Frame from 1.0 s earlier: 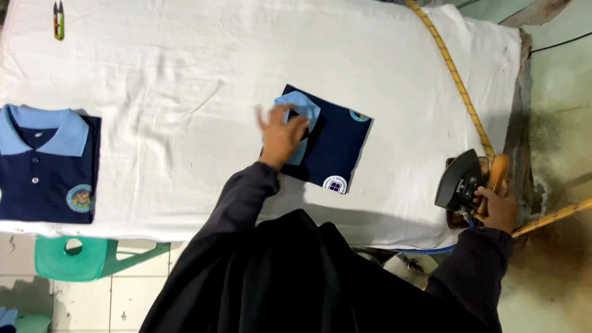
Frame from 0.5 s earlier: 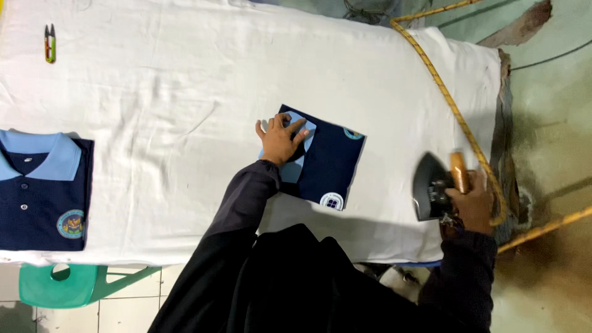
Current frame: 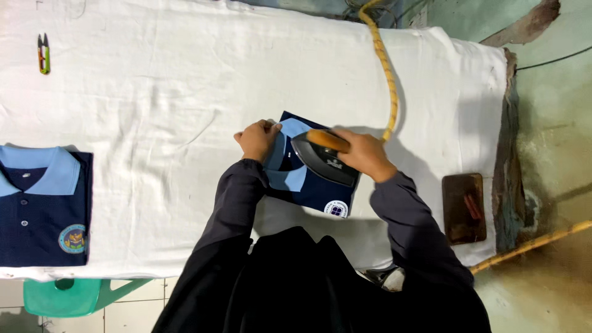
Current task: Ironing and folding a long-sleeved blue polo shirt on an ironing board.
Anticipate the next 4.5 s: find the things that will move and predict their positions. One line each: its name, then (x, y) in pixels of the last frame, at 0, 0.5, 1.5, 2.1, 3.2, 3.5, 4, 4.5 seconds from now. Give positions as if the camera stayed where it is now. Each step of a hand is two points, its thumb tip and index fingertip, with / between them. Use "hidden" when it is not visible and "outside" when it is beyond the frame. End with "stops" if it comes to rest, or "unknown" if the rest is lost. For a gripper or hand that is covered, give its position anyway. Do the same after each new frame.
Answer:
black iron with wooden handle: (326, 155) (298, 128) (332, 179) (297, 188) (466, 207) stops
folded navy polo shirt with light blue collar: (312, 166) (312, 166) (312, 166) (312, 166) (312, 166) (312, 166) (307, 165) (159, 226)
left hand: (281, 125)/(271, 129) (270, 180)/(255, 176) (272, 188)/(265, 189) (219, 187)/(221, 180) (259, 197)/(250, 184) (266, 192)/(257, 187) (283, 187)/(274, 182) (94, 254)/(84, 235)
right hand: (340, 153)/(335, 129) (311, 115)/(312, 117) (345, 188)/(347, 180) (306, 207)/(301, 193) (472, 207)/(526, 197) (484, 192)/(516, 193) (300, 133)/(298, 120) (223, 204)/(209, 170)

